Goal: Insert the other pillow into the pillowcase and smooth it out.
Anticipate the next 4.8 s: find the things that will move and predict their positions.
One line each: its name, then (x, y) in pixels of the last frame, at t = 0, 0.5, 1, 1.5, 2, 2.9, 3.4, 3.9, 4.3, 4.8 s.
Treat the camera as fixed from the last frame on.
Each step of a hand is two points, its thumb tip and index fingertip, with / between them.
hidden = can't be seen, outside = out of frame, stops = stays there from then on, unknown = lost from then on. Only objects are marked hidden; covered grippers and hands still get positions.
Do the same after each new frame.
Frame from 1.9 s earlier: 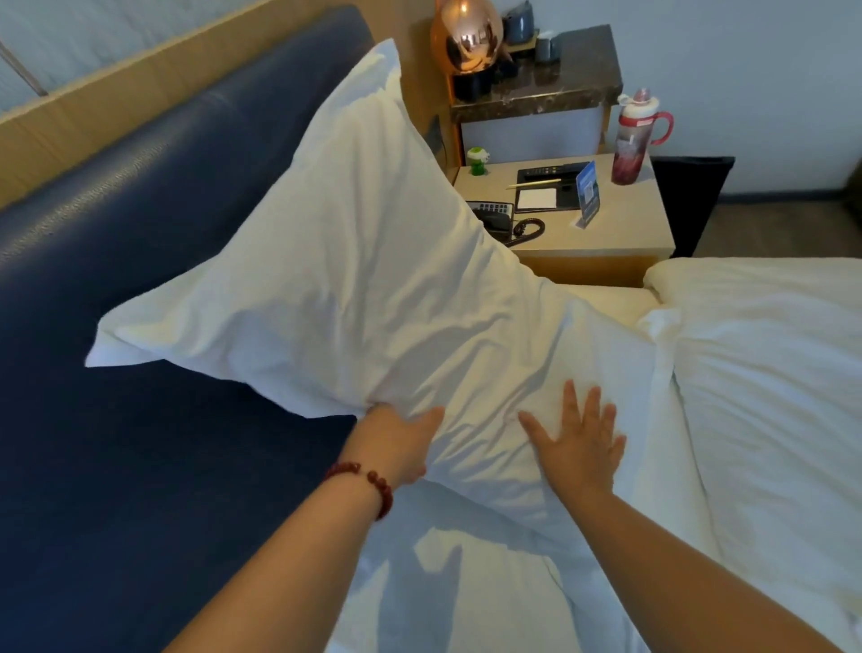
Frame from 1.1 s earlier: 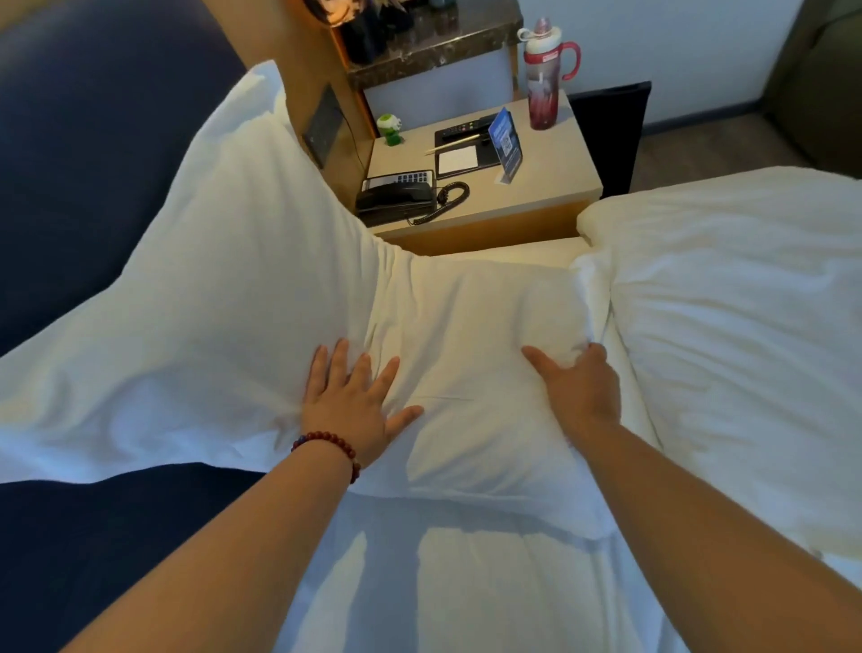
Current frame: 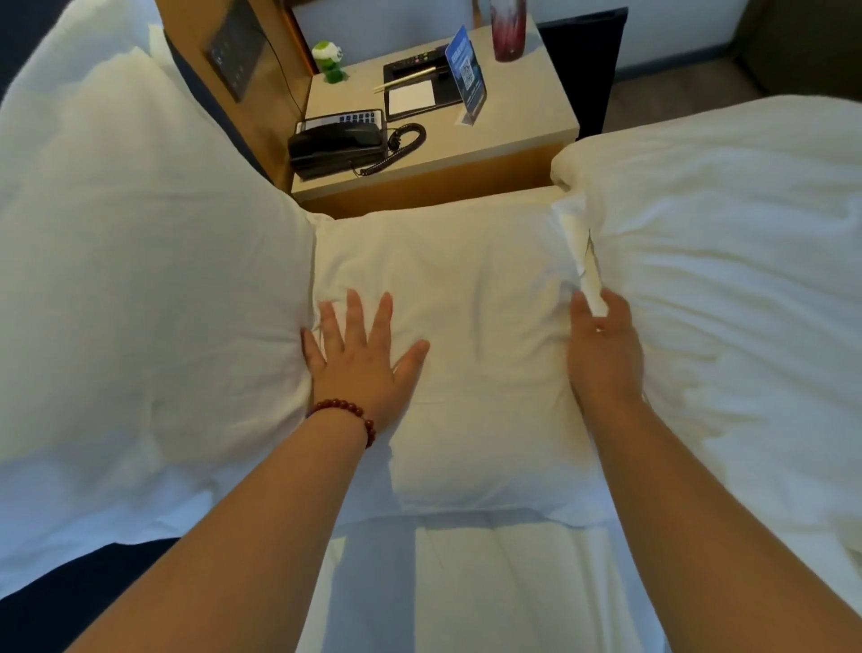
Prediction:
white pillow: (317, 350) (330, 365) (348, 375) (346, 383) (330, 406) (312, 409) (287, 433) (264, 464) (235, 491) (197, 507)
left hand: (421, 341)/(384, 292) (546, 372)/(522, 311) (523, 384)/(504, 325) (524, 383)/(504, 327) (481, 477)/(472, 442) (334, 520)/(334, 510) (240, 551)/(250, 530) (108, 573)/(125, 596) (2, 643)/(4, 646) (179, 581)/(201, 505)
right hand: (576, 290)/(599, 288) (626, 368)/(605, 398) (629, 392)/(637, 417) (620, 421)/(626, 449) (612, 527)/(638, 534) (504, 533)/(511, 522) (453, 546)/(454, 533) (367, 563)/(369, 548) (374, 566)/(334, 581) (299, 487)/(299, 477)

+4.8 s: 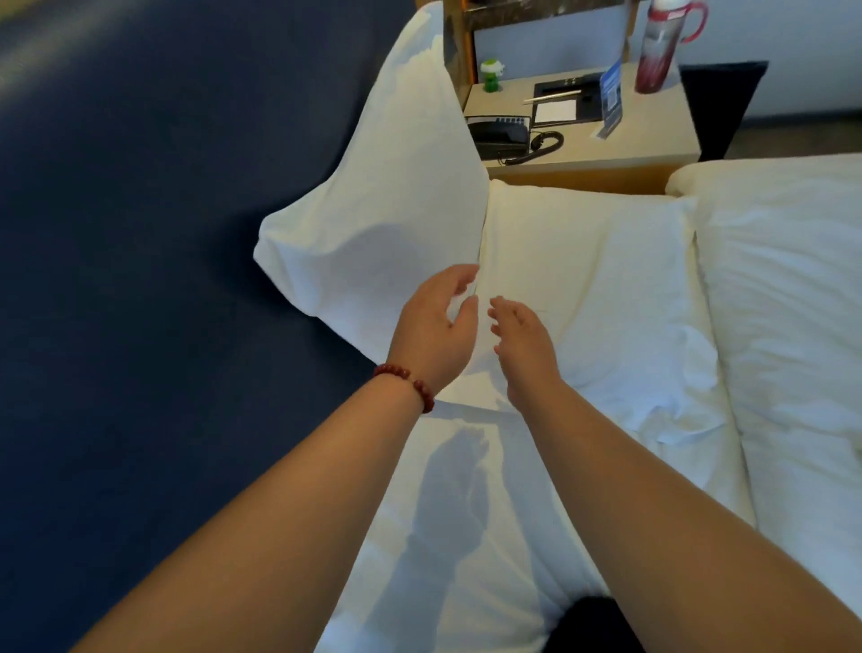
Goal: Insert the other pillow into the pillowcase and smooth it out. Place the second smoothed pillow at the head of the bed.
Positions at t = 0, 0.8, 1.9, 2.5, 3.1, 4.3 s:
white pillow: (485, 263) (483, 255) (495, 262) (488, 271) (476, 285) (476, 285)
left hand: (470, 293)/(480, 268) (502, 226)/(479, 201) (543, 226)/(524, 212) (538, 239)/(519, 216) (507, 382)/(497, 343) outside
right hand: (500, 297)/(490, 302) (563, 216)/(577, 195) (616, 165)/(635, 164) (594, 233)/(611, 204) (605, 364)/(618, 331) outside

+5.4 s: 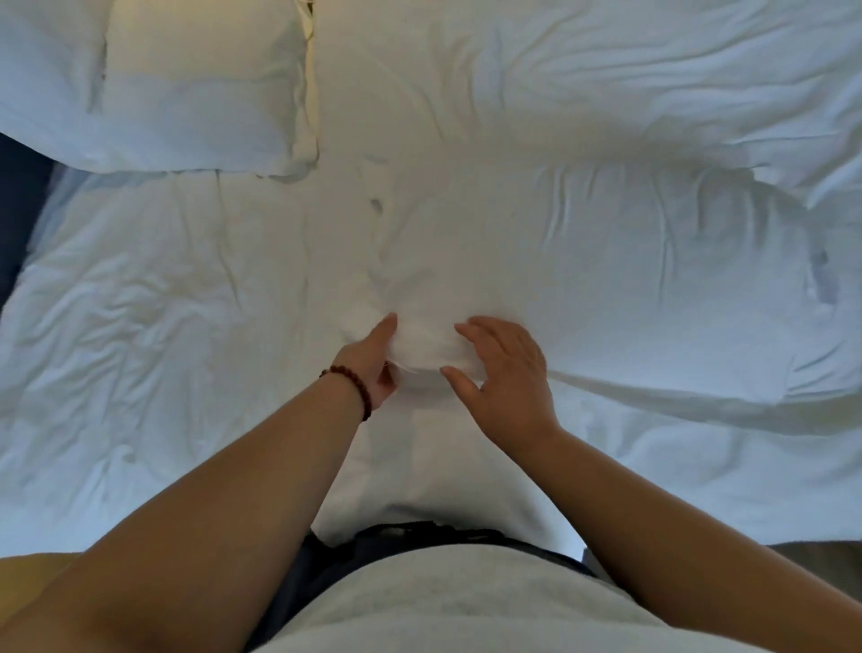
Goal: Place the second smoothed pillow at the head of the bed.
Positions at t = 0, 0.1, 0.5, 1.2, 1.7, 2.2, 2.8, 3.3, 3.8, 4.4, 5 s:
white pillow: (593, 276) (592, 278) (605, 246) (397, 191) (242, 56) outside (129, 164) (147, 179) (50, 224) outside (50, 322)
left hand: (399, 313)/(405, 327) (389, 325)/(385, 332) (372, 251)/(368, 246) unknown
right hand: (446, 365)/(461, 326) (442, 380)/(463, 315) (450, 290)/(479, 227) unknown

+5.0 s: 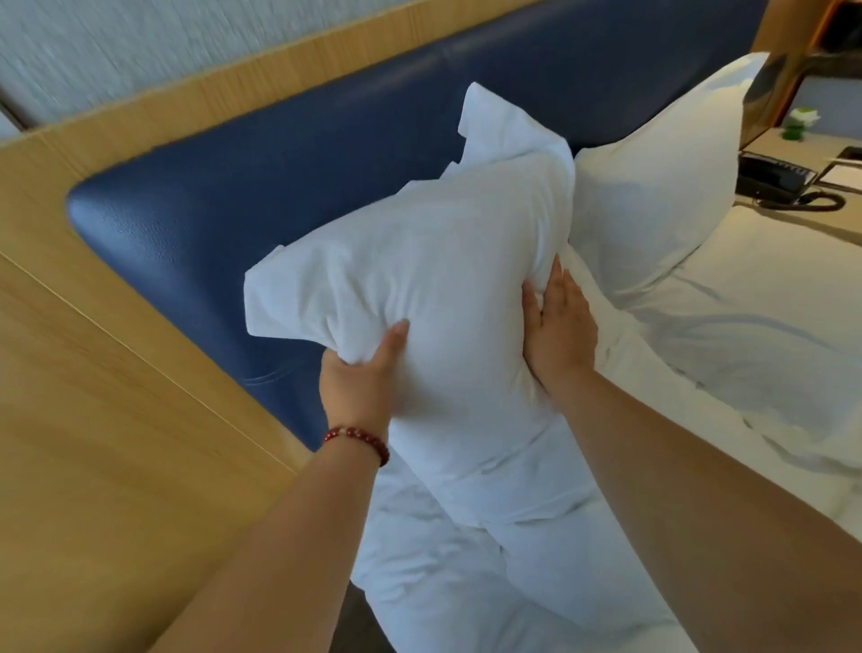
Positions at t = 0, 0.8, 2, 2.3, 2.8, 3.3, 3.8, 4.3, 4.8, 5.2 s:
white pillow: (492, 417) (514, 400) (523, 442) (533, 447) (541, 460) (537, 470) (549, 465) (539, 450) (558, 434) (565, 441)
left hand: (400, 318)/(369, 335) (511, 500)/(490, 519) (520, 591)/(526, 598) (517, 604)/(527, 597) outside outside outside (685, 596)/(666, 529) (716, 539)/(699, 488) (714, 510)/(696, 457)
right hand: (526, 285)/(558, 259) (586, 487)/(626, 445) (639, 605)/(630, 580) (659, 621)/(652, 594) outside/(638, 652) outside (704, 652)/outside (769, 598)/(755, 616) (820, 537)/(803, 554) (830, 499)/(831, 515)

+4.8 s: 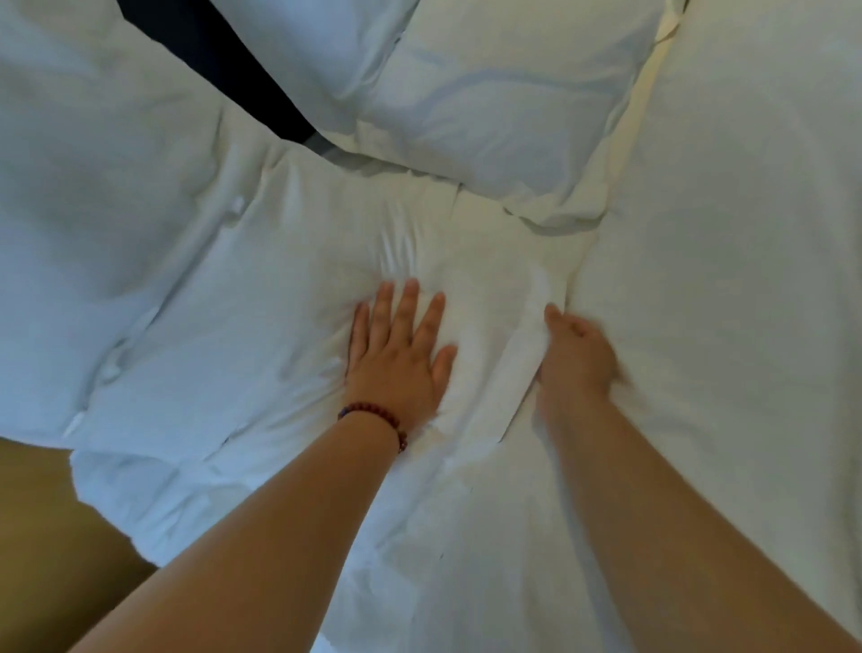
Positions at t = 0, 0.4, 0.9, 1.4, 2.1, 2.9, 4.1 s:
white pillow: (229, 296) (262, 302) (253, 306) (294, 309) (210, 300) (208, 290) (193, 308)
left hand: (448, 344)/(432, 297) (456, 314)/(436, 264) (449, 233)/(434, 190) (427, 250)/(412, 214) (307, 305)/(294, 247) (289, 290)/(294, 244) (229, 406)/(242, 359)
right hand: (546, 300)/(536, 324) (563, 258)/(564, 274) (545, 213)/(548, 212) (549, 247)/(547, 225) (439, 299)/(526, 302) (456, 296)/(522, 321) (303, 492)/(331, 411)

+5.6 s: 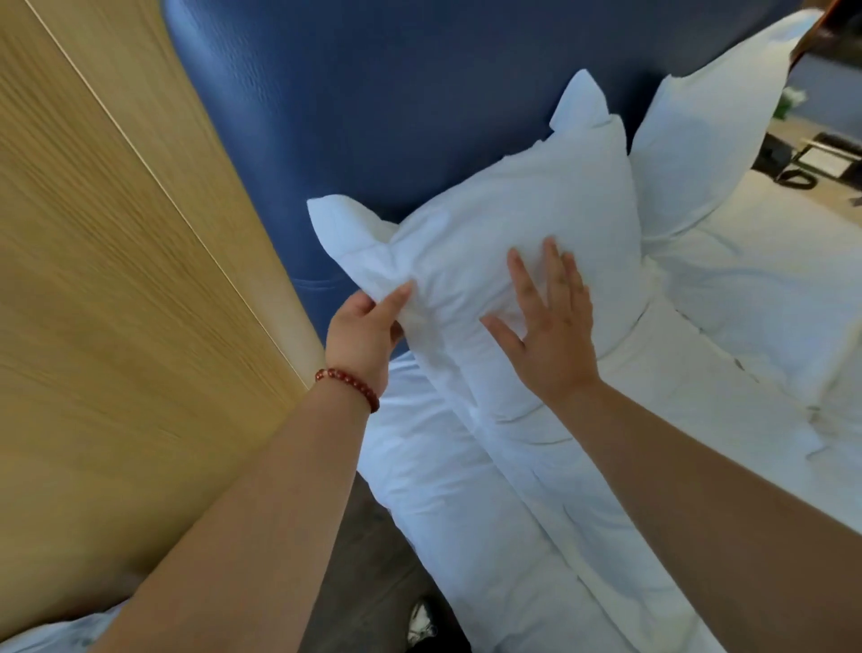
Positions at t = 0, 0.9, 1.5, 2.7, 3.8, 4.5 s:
white pillow: (566, 377) (590, 359) (576, 318) (603, 305) (622, 288) (609, 280)
left hand: (406, 290)/(404, 290) (389, 192)/(386, 217) (368, 178)/(362, 219) (463, 135)/(468, 152) (538, 105)/(533, 121) (611, 97)/(593, 73)
right hand: (489, 315)/(518, 254) (516, 154)/(501, 146) (483, 172)/(504, 179) (530, 145)/(570, 146) (621, 84)/(619, 104) (619, 88)/(610, 113)

